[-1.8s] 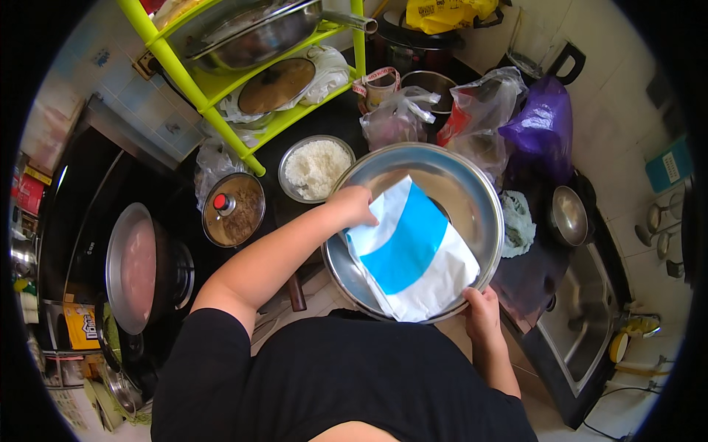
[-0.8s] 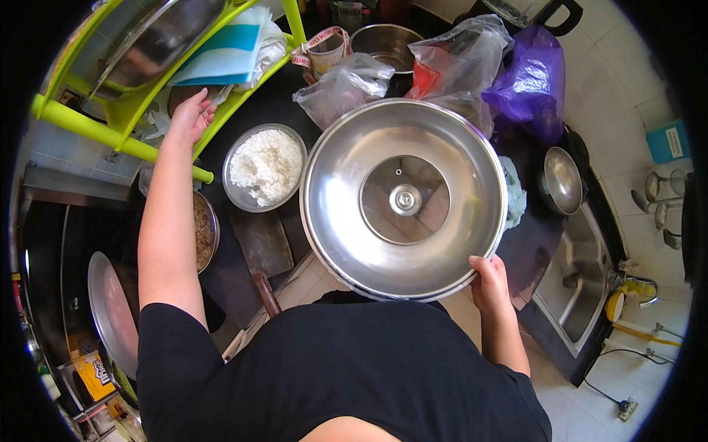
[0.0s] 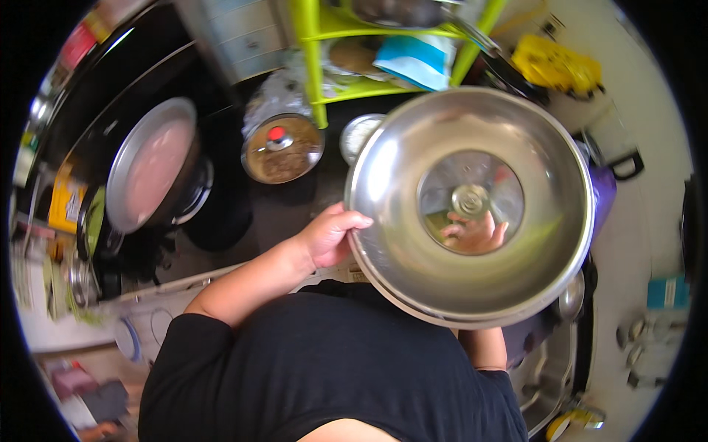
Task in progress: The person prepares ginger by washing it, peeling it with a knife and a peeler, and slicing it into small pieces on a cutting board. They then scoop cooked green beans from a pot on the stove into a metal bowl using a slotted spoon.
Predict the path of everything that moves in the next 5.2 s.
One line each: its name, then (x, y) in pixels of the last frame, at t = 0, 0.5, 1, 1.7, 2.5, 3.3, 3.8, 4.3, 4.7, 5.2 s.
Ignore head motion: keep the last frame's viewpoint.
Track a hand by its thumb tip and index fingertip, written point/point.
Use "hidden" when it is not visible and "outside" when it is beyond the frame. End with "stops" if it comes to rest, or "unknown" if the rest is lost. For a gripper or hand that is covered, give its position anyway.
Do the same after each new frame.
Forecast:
large steel wok lid: (470, 207) (269, 107) (151, 169) (150, 170) (147, 165) stops
clear plastic bag: hidden hidden hidden hidden (50, 332) (58, 298) (57, 288) (53, 321) (59, 348) (105, 402)
large knobbly ginger root: hidden hidden hidden hidden hidden (64, 273) (65, 269) (68, 328) (82, 351) (131, 388)
left hand: (367, 221)/(383, 209) (240, 269)/(260, 256) (205, 381)/(209, 371) (168, 355)/(173, 345) (136, 387)/(138, 378) (109, 392)/(112, 386) (99, 380)/(102, 375) (72, 353)/(74, 343) (80, 343)/(83, 339) (118, 379)/(129, 379)
right hand: (507, 220)/(474, 199) (314, 70)/(303, 74) (130, 136)/(141, 115) (134, 140)/(143, 123) (114, 346)/(114, 344) (66, 279)/(66, 261) (63, 263)/(66, 264) (65, 326)/(73, 334) (80, 364)/(87, 355) (152, 415)/(153, 414)

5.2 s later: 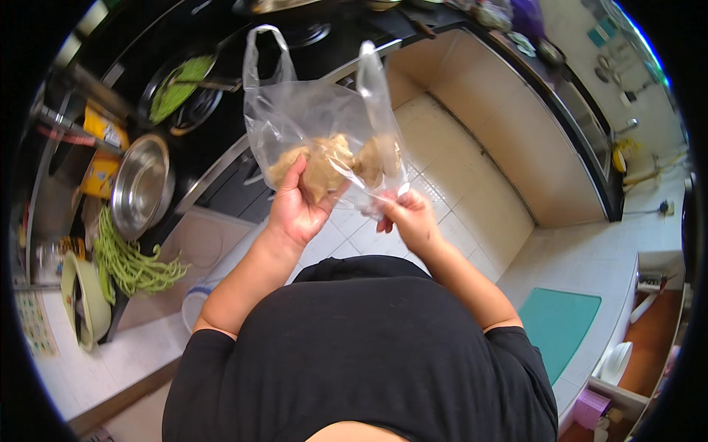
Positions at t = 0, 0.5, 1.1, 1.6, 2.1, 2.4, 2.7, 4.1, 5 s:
clear plastic bag: (323, 133) (455, 93) (482, 66) (515, 85) (518, 62) (509, 51) outside (463, 10) (463, 10)
large knobbly ginger root: (329, 166) (425, 117) (461, 85) (505, 94) (545, 102) (528, 74) (530, 50) (507, 31) (500, 39)
left hand: (300, 158)/(322, 150) (412, 108)/(423, 107) (453, 79)/(461, 85) (503, 85)/(506, 97) (499, 53)/(498, 56) (497, 44)/(497, 46) outside (503, 24)/(500, 28) (502, 40)/(499, 47)
right hand: (380, 201)/(377, 203) (484, 161)/(490, 138) (510, 126)/(510, 122) (510, 119)/(514, 118) (558, 116)/(557, 114) (549, 84)/(539, 83) (546, 58)/(529, 54) (521, 43)/(521, 41) (555, 53)/(546, 47)

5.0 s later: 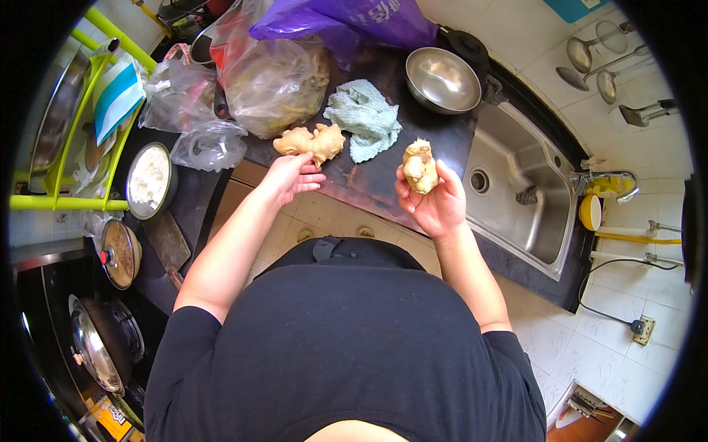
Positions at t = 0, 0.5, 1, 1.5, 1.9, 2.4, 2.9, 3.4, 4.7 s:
small ginger chunk: (419, 167) (347, 183) (309, 162) (253, 169) (229, 163) (242, 152) (366, 141) (498, 198) (558, 205)
cleaver with wooden handle: (167, 243) (167, 243) (167, 243) (175, 240) (172, 253) (167, 266) (219, 219) (390, 178) (434, 164)
left hand: (311, 152)/(315, 161) (324, 195)/(331, 160) (200, 208)/(192, 193) (188, 267)/(165, 265) (185, 286)/(176, 276) (193, 298)/(185, 291) (242, 275)/(221, 254) (354, 214)/(354, 186) (552, 213)/(544, 200)
right hand: (443, 160)/(410, 157) (352, 210)/(356, 156) (340, 155)/(300, 158) (273, 151)/(245, 164) (244, 142)/(216, 175) (260, 130)/(228, 163) (391, 126)/(354, 146) (506, 201)/(489, 192) (563, 201)/(557, 197)

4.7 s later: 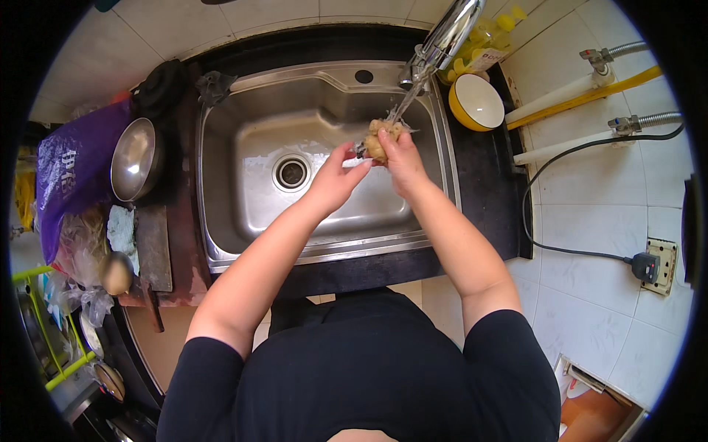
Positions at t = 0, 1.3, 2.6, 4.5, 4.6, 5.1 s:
small ginger chunk: (382, 140) (362, 154) (375, 139) (149, 275) (153, 284) (177, 274)
cleaver with wooden handle: (153, 254) (153, 254) (153, 254) (153, 254) (153, 254) (164, 240)
left hand: (365, 163)/(355, 148) (356, 128)/(360, 133) (365, 133)/(367, 126) (158, 276)/(151, 280) (159, 285)/(151, 286) (175, 274)/(179, 266)
right hand: (381, 130)/(376, 129) (367, 130)/(359, 127) (374, 151)/(384, 127) (368, 121)/(369, 117) (308, 152)/(311, 148) (208, 275)/(208, 258)

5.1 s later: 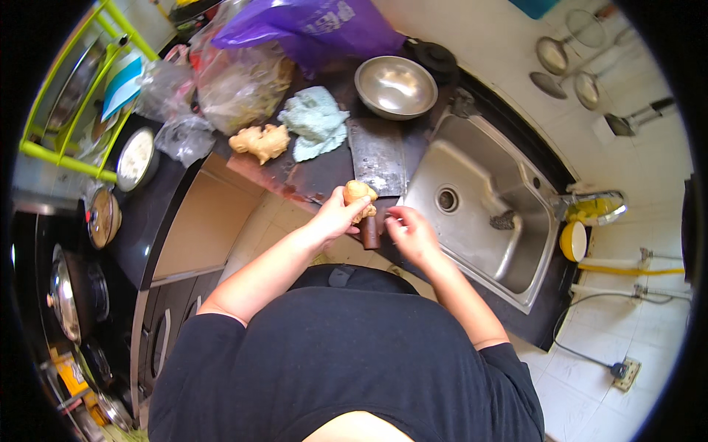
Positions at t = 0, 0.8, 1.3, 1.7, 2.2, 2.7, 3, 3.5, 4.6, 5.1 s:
small ginger chunk: (358, 197) (418, 195) (460, 219) (469, 237) (478, 216) (451, 193) (450, 201) (451, 201) (358, 186) (364, 188)
cleaver with wooden handle: (376, 164) (534, 221) (450, 262) (502, 228) (458, 259) (457, 229) (457, 226) (463, 220) (439, 198) (386, 187)
left hand: (367, 197)/(357, 192) (431, 220)/(424, 189) (465, 223)/(467, 225) (466, 260)/(476, 238) (480, 227)/(485, 223) (451, 217)/(451, 209) (438, 227)/(436, 219) (444, 222)/(443, 217) (358, 192)/(347, 184) (362, 192)/(352, 190)
right hand: (389, 221)/(393, 209) (497, 266)/(507, 252) (488, 290)/(495, 276) (510, 262)/(513, 261) (495, 287)/(502, 269) (486, 256)/(494, 251) (483, 255)/(492, 255) (484, 246)/(491, 249) (457, 242)/(458, 239) (422, 228)/(430, 228)

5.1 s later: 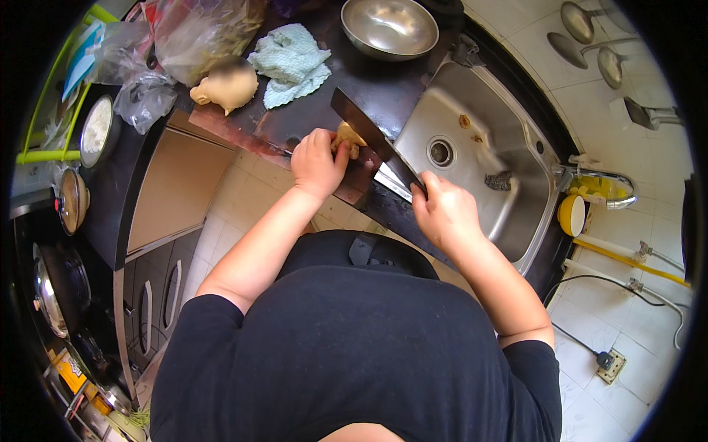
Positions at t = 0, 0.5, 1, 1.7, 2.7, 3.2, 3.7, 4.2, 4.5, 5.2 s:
small ginger chunk: (347, 139) (347, 142) (343, 150) (347, 157) (422, 173) (451, 174) (436, 177) (406, 152) (415, 159) (460, 180)
cleaver with wooden handle: (373, 139) (350, 111) (396, 99) (408, 145) (460, 182) (437, 216) (497, 187) (392, 198) (386, 213) (415, 225)
left hand: (345, 144)/(332, 141) (345, 147)/(333, 142) (335, 165)/(338, 145) (347, 173)/(336, 147) (418, 155)/(437, 171) (423, 155)/(451, 170) (430, 146)/(452, 172) (385, 143)/(396, 156) (393, 155)/(407, 170) (449, 201)/(460, 194)
right hand: (416, 190)/(424, 190) (394, 158)/(404, 162) (414, 153)/(416, 154) (425, 200)/(426, 204) (472, 229)/(479, 217) (479, 264)/(488, 245) (494, 237)/(493, 237) (452, 244)/(455, 225) (458, 237)/(458, 220) (474, 267)/(481, 241)

